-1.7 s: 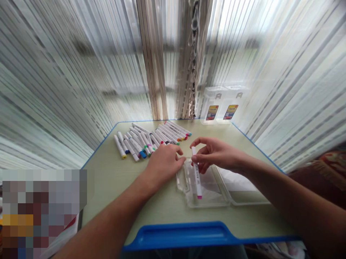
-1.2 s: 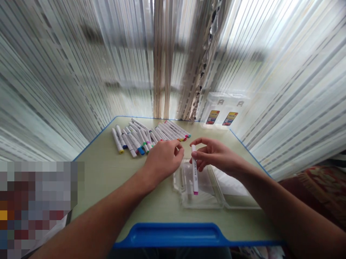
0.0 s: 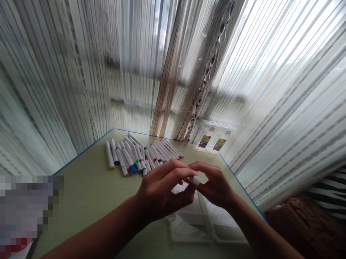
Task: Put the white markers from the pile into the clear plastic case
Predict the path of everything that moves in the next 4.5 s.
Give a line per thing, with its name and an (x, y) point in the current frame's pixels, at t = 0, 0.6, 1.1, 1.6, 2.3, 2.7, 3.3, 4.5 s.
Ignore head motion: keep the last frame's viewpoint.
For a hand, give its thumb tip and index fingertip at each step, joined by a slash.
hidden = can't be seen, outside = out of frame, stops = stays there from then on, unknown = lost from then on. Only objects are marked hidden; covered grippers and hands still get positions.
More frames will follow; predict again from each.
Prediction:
white marker with pink end: (195, 180) (187, 171) (199, 170) (195, 176) (188, 174) (187, 201) (175, 209) (176, 211)
left hand: (192, 183)/(200, 178) (184, 169)/(186, 165) (186, 172)/(187, 171) (185, 172)/(187, 171) (181, 158)/(176, 154) (189, 174)/(183, 165) (180, 178)/(180, 175) (178, 187)/(181, 179)
right hand: (187, 180)/(185, 177) (189, 178)/(189, 176) (199, 179)/(201, 172) (198, 183)/(197, 178) (188, 183)/(189, 182) (185, 185)/(180, 168) (175, 195)/(175, 179) (178, 220)/(176, 191)

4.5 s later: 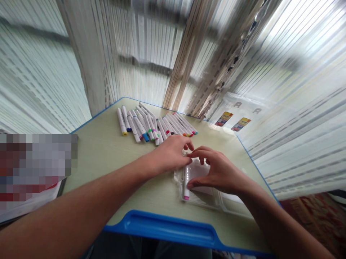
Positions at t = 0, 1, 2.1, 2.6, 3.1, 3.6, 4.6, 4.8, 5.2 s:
white marker with purple band: (152, 127) (152, 127) (152, 127) (165, 128) (179, 128) (195, 129) (209, 135) (210, 135) (215, 135)
left hand: (190, 159)/(194, 152) (186, 153)/(190, 153) (177, 140)/(187, 140) (160, 127)/(156, 122) (154, 129)/(152, 125) (190, 134)/(189, 130) (195, 126)/(203, 129) (194, 126)/(202, 128) (200, 131)/(208, 129)
right hand: (188, 187)/(188, 163) (187, 190)/(186, 158) (190, 161)/(190, 154) (195, 153)/(193, 154) (194, 154)/(192, 154) (214, 134)/(207, 131) (217, 137)/(213, 140) (219, 136)/(215, 140) (224, 134)/(222, 139)

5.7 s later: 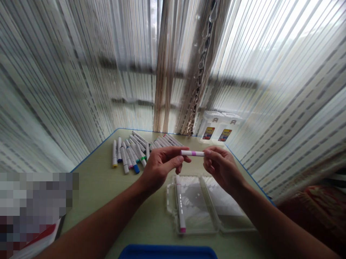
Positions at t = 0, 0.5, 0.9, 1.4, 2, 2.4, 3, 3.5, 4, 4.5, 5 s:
white marker with purple band: (199, 154) (199, 154) (200, 157) (202, 155) (201, 156) (199, 159) (194, 164) (191, 160) (185, 154) (185, 153) (199, 155)
left hand: (186, 159)/(190, 150) (185, 159)/(191, 150) (184, 154)/(191, 155) (188, 160)/(193, 152) (190, 160)/(189, 157) (190, 160)/(186, 163) (193, 165)/(190, 164) (185, 155)/(185, 155) (176, 147)/(175, 149) (173, 146)/(173, 147) (184, 153)/(191, 152)
right hand: (205, 152)/(207, 156) (205, 151)/(208, 156) (206, 153)/(208, 155) (207, 151)/(210, 155) (205, 152)/(208, 157) (202, 155)/(205, 159) (191, 168)/(195, 167) (193, 164)/(192, 162) (198, 158)/(192, 154) (201, 163)/(193, 153) (202, 154)/(202, 156)

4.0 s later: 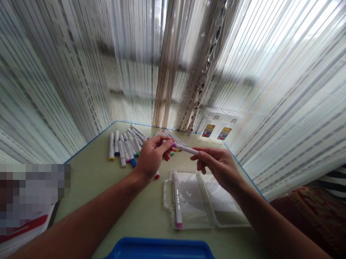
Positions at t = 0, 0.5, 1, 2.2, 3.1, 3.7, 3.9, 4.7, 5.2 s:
white marker with purple band: (185, 149) (184, 148) (198, 151) (200, 155) (202, 153) stops
left hand: (175, 142)/(174, 144) (173, 141)/(172, 142) (183, 148)/(190, 147) (185, 149)/(194, 153) (186, 153)/(189, 153) (184, 159)/(191, 152) (184, 159)/(191, 152) (184, 151)/(191, 155) (187, 161)/(193, 153)
right hand: (197, 154)/(191, 149) (201, 159)/(192, 149) (201, 151)/(201, 152) (203, 153)/(204, 155) (202, 150)/(204, 154) (203, 151)/(207, 155) stops

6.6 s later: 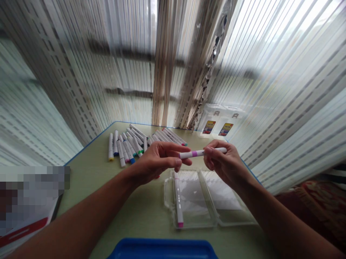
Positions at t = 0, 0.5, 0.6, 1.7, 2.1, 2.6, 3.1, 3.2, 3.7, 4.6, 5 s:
white marker with purple band: (203, 153) (201, 153) (201, 153) (197, 154) (196, 162) (188, 158) (188, 155) (188, 155) (183, 149) (193, 144) (193, 144)
left hand: (182, 164)/(189, 152) (183, 152)/(187, 152) (183, 152)/(187, 152) (187, 156)/(183, 155) (190, 161)/(189, 163) (185, 153)/(186, 157) (184, 149)/(185, 154) (182, 147)/(184, 151) (172, 140)/(174, 144) (177, 142)/(183, 139) (177, 144)/(183, 142)
right hand: (205, 149)/(209, 154) (202, 151)/(205, 154) (202, 152)/(205, 154) (196, 154)/(199, 156) (187, 166)/(193, 166) (189, 162)/(190, 163) (191, 158)/(190, 159) (191, 160)/(189, 157) (194, 156)/(189, 152) (210, 139)/(205, 141) (210, 140)/(207, 141)

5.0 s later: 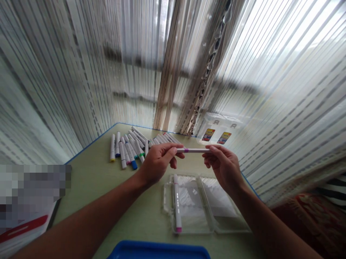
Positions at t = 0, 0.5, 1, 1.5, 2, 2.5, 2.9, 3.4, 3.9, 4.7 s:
white marker with purple band: (194, 150) (192, 153) (190, 158) (193, 163) (191, 156) (190, 157) (191, 152) (193, 153) (196, 155) (195, 155)
left hand: (179, 149)/(184, 148) (183, 154)/(185, 153) (188, 159)/(186, 159) (191, 165)/(191, 164) (183, 152)/(185, 153) (178, 149)/(183, 151) (177, 146)/(183, 148) (178, 147)/(184, 149) (184, 154)/(191, 153) (184, 157)/(189, 155)
right hand: (210, 147)/(207, 148) (210, 150)/(206, 149) (196, 159)/(196, 159) (189, 167)/(193, 167) (199, 158)/(193, 154) (208, 162)/(196, 155) (208, 152)/(201, 150) (209, 153)/(201, 151) (211, 150)/(205, 150) (210, 151)/(205, 151)

